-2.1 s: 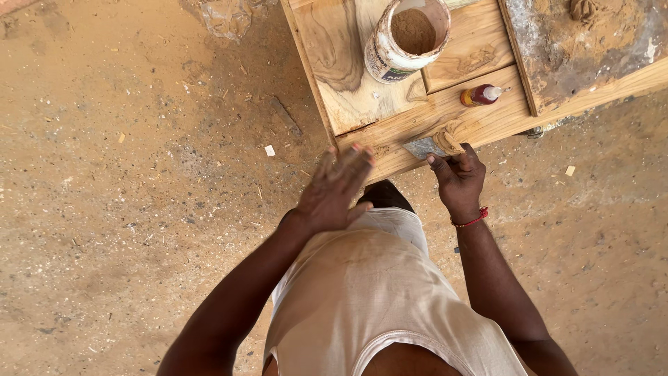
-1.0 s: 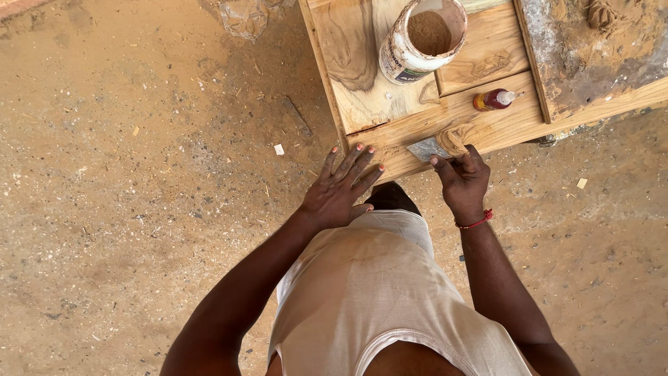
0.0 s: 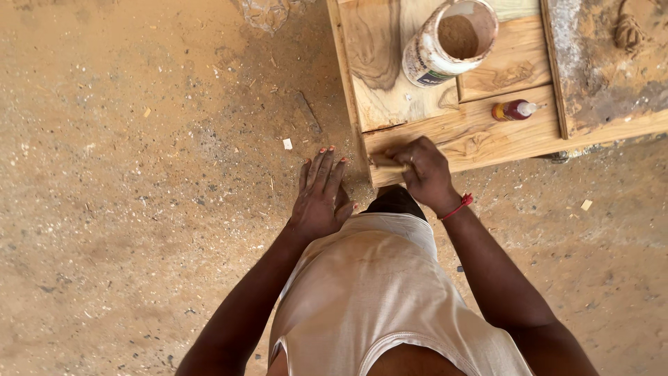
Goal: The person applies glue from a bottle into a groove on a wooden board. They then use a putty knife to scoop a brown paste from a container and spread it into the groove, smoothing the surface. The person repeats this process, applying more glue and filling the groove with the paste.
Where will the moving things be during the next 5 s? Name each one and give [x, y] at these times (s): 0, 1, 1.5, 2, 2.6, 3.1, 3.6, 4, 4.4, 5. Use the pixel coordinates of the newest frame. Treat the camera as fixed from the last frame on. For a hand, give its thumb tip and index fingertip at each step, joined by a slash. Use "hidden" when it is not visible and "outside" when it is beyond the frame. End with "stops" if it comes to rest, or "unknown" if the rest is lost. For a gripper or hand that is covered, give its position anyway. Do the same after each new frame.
white plastic jar of brown filler: [449, 43] [442, 70] [410, 73] [406, 87] [399, 98] [408, 105] [412, 112] [405, 117] [399, 118] [369, 95]
paste-coated metal putty knife: [390, 167] [477, 60] [438, 91] [458, 93] [443, 94] [449, 99] [439, 97] [443, 103] [451, 109] [462, 114]
left hand: [354, 206]/[341, 160] [442, 108]/[423, 27] [395, 114]/[416, 31] [393, 129]/[410, 41] [398, 137]/[404, 63] [399, 142]/[412, 67] [407, 152]/[427, 78] [402, 152]/[405, 82] [400, 153]/[401, 82] [369, 126]/[351, 58]
right hand: [404, 161]/[398, 159] [474, 66]/[490, 60] [432, 89]/[440, 75] [451, 96]/[460, 82] [436, 105]/[452, 92] [453, 110]/[467, 101] [429, 113]/[451, 93] [445, 114]/[466, 103] [455, 118]/[475, 104] [469, 123]/[493, 106]

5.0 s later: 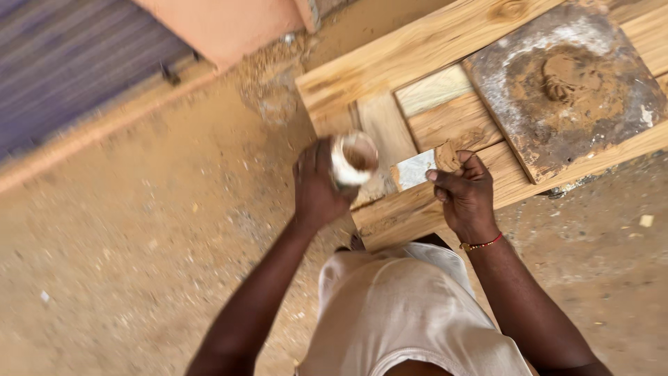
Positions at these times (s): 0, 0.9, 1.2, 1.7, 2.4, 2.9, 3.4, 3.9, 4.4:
white plastic jar of brown filler: [351, 160] [342, 103] stops
paste-coated metal putty knife: [428, 165] [357, 204] [355, 206] [350, 207] [345, 202] [344, 206] [348, 208] [341, 205] [341, 210]
left hand: [354, 185]/[329, 135] [358, 135]/[314, 83] stops
right hand: [436, 172]/[452, 156] [363, 197]/[361, 196] [366, 201]/[360, 199] [359, 203]/[354, 199] [356, 198]/[350, 195] [354, 202]/[347, 198] [354, 202]/[350, 201] [352, 202]/[345, 198] [351, 204]/[343, 203]

